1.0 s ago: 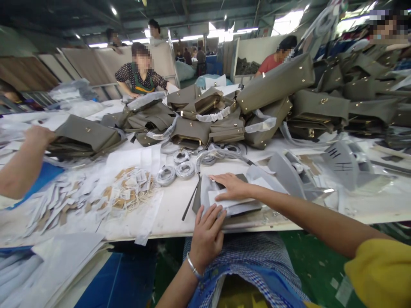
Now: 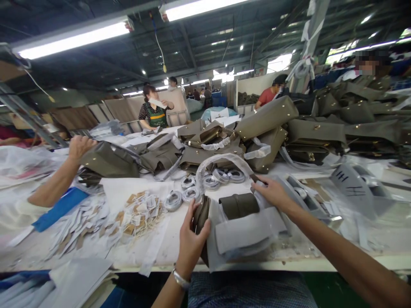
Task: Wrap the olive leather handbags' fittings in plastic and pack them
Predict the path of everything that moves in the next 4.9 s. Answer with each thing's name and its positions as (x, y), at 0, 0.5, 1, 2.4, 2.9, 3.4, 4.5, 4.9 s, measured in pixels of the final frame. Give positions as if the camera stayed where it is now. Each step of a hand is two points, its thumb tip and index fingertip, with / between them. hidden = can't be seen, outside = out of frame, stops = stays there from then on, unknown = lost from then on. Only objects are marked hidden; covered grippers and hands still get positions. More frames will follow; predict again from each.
olive handbag with white protective wrap: (241, 227) (212, 219) (208, 212) hidden (234, 209) (229, 208) (220, 199) (214, 213)
coiled plastic-wrapped strap: (236, 175) (230, 173) (224, 171) hidden (233, 181) (225, 182) (215, 182) (211, 180)
small brown and white paper strip: hidden hidden hidden hidden (364, 223) (371, 224) (255, 195) (226, 191)
left hand: (206, 219)/(193, 200) (182, 236)/(192, 210) (182, 202)/(186, 203) unknown
right hand: (253, 183)/(252, 176) (245, 168)/(233, 170) (224, 178)/(224, 175) (249, 196)/(240, 193) (356, 227)/(372, 232) (382, 235)/(380, 241) (263, 199)/(258, 204) (235, 198)/(230, 200)

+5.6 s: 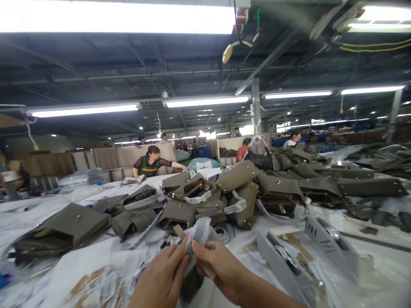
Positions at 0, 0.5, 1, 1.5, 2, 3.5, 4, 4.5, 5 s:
olive handbag with white protective wrap: (195, 265) (192, 269) (183, 285) outside (184, 304) (209, 290) (205, 293) (204, 292) (195, 300)
small brown and white paper strip: (183, 235) (181, 238) (193, 256) (186, 248) (183, 248) (187, 259) (181, 257) (182, 256) (191, 259)
piece of clear tape: hidden hidden hidden hidden hidden hidden (311, 266) (326, 307) (227, 290)
left hand: (186, 259)/(191, 236) (184, 253)/(186, 232) (182, 257)/(184, 236) (184, 256)/(183, 236) (181, 250)/(184, 249) (188, 260)/(181, 245) (183, 262)/(176, 248) (181, 257)/(175, 242) (189, 265)/(185, 250)
right hand: (195, 241)/(189, 252) (191, 242)/(187, 254) (194, 258)/(188, 251) (191, 250)/(185, 249) (189, 252)/(185, 251) (275, 256)/(273, 248) (315, 262)/(311, 270) (321, 302)/outside (230, 286)/(225, 294)

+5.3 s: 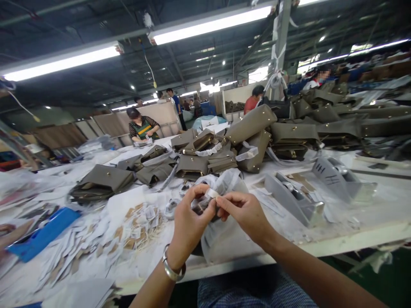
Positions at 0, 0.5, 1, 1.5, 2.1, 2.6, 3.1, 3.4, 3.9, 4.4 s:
olive handbag with white protective wrap: (218, 222) (218, 227) (223, 225) (220, 217) (213, 213) (204, 211) stops
small brown and white paper strip: (212, 194) (212, 199) (220, 201) (216, 197) (218, 181) hidden hidden hidden hidden hidden
piece of clear tape: (214, 196) (213, 200) (222, 203) (219, 199) hidden hidden hidden hidden hidden hidden
brown hang tag with string: hidden hidden hidden hidden hidden hidden (150, 213) (161, 192) (194, 208) (197, 210)
left hand: (212, 201)/(208, 190) (211, 207)/(209, 194) (217, 207)/(213, 195) (216, 202)/(212, 192) (164, 202)/(163, 193) (156, 214)/(157, 213) (154, 198)/(154, 200) (147, 175)/(148, 179) (168, 178)/(170, 172) (164, 199)/(166, 201)
right hand: (218, 199)/(217, 208) (218, 202)/(216, 215) (223, 205)/(219, 203) (222, 206)/(220, 210) (226, 181)/(220, 183) (219, 223)/(213, 211) (222, 223)/(217, 219) (202, 204)/(196, 200) (183, 186)/(180, 189) (188, 195)/(188, 199)

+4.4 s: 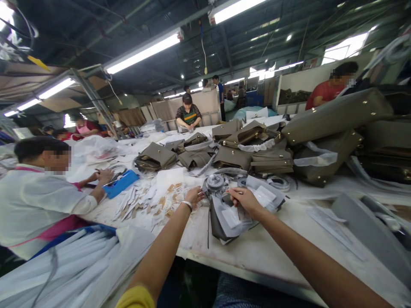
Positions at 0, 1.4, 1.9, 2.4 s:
olive handbag with white protective wrap: (244, 212) (242, 236) (241, 234) (244, 227)
brown hang tag with string: (236, 208) (196, 223) (190, 227) (192, 221)
left hand: (202, 185)/(203, 187) (197, 224)/(197, 233) (189, 227)/(189, 217) (195, 224)/(194, 216)
right hand: (229, 189)/(227, 193) (222, 217)/(222, 217) (199, 219)/(198, 204) (197, 227)/(188, 201)

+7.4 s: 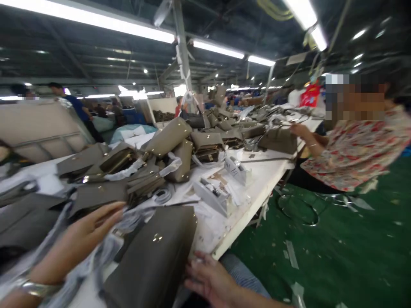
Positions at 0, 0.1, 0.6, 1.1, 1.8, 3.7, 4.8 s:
olive handbag with gold clasp: (154, 261) (158, 262) (150, 257) (150, 263) (153, 269) (152, 269) (147, 262)
right hand: (194, 267)/(190, 257) (195, 278)/(190, 274) (182, 250)/(174, 232) (185, 267)/(168, 248) (182, 291)/(160, 275) (200, 167)/(198, 168) (166, 273)/(152, 262)

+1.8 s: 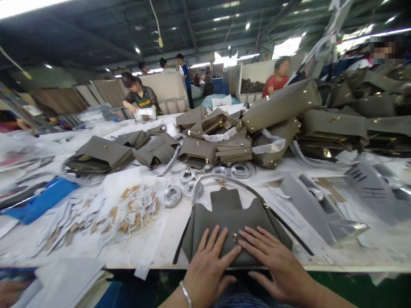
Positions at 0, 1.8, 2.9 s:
olive handbag with gold clasp: (231, 231) (227, 229) (224, 221)
left hand: (232, 280)/(240, 247) (224, 251)/(240, 242) (233, 270)/(233, 254)
right hand: (255, 273)/(239, 243) (312, 161)/(304, 162) (243, 245)/(231, 225)

